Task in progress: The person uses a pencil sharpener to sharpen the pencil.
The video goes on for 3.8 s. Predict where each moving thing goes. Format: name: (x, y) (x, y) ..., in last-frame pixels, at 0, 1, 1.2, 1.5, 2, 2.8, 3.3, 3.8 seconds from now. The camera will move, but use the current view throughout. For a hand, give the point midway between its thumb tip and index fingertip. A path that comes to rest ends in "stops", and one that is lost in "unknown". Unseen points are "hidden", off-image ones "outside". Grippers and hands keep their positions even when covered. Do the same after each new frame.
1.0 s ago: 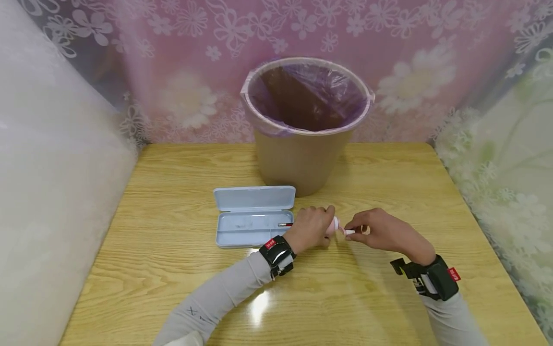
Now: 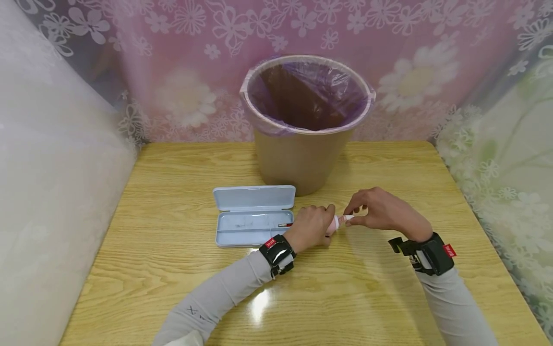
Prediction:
right hand: (349, 222) (343, 243) (347, 247) (351, 238) (350, 223) (345, 212) (343, 230) (351, 244)

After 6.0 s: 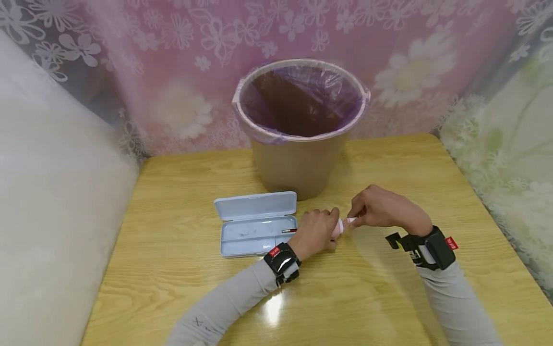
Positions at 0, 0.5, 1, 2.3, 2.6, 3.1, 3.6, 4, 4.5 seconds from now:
right hand: (352, 224) (347, 213) (348, 225) (349, 214) (345, 218) (352, 249) (352, 223) (349, 213) (346, 234)

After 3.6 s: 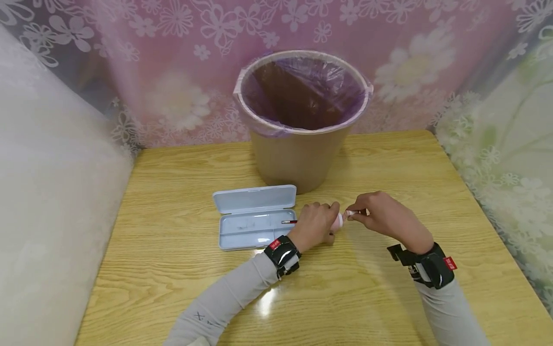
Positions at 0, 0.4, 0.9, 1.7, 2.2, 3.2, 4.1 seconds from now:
right hand: (352, 217) (349, 207) (345, 228) (354, 226) (354, 212) (348, 241) (354, 226)

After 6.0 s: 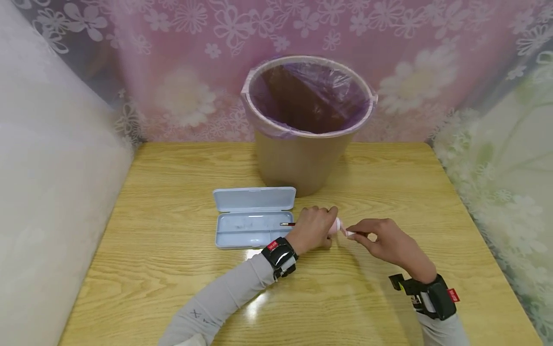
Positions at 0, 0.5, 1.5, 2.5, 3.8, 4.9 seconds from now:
right hand: (353, 235) (350, 212) (346, 245) (355, 230) (353, 221) (350, 246)

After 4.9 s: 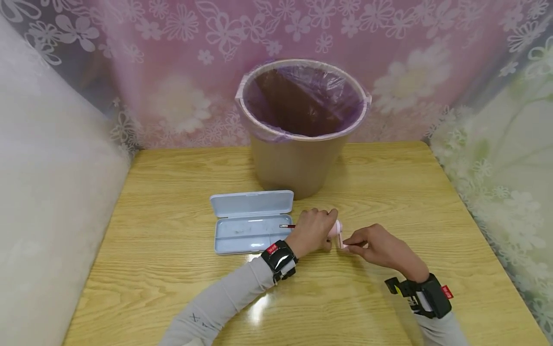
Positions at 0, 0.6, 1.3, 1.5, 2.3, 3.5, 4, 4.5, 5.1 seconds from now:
right hand: (349, 248) (347, 213) (348, 249) (349, 246) (352, 226) (340, 229) (351, 241) (346, 211) (341, 236)

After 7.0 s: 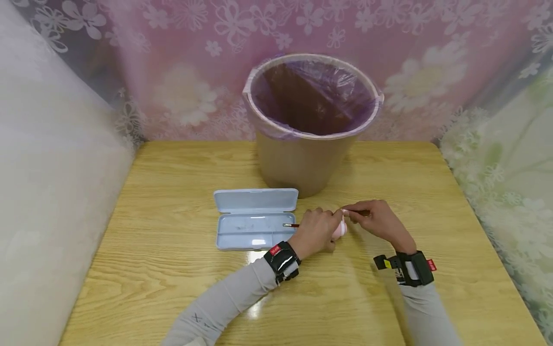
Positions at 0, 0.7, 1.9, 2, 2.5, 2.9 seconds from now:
right hand: (347, 216) (357, 235) (355, 214) (353, 211) (346, 240) (356, 236)

